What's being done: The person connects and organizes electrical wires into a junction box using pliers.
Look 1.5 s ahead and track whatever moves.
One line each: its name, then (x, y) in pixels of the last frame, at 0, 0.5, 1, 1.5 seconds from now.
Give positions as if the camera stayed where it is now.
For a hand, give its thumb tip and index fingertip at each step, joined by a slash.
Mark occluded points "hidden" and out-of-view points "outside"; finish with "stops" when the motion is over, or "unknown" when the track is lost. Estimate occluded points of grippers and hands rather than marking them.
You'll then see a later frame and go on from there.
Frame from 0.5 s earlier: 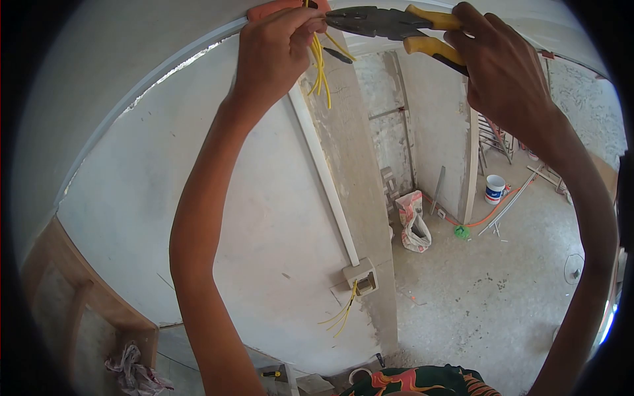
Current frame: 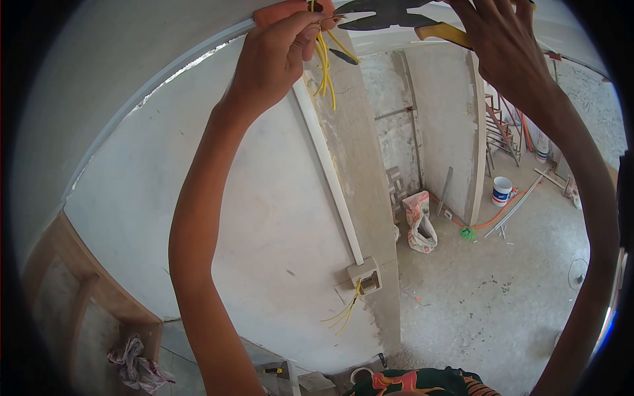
yellow-handled pliers: (411, 16) (414, 27) (435, 18) (405, 6)
left hand: (313, 32)/(322, 26) (313, 40)/(320, 36) (300, 39)/(311, 29) (312, 34)/(298, 42)
right hand: (459, 28)/(457, 3) (473, 55)/(469, 40) (466, 31)/outside outside

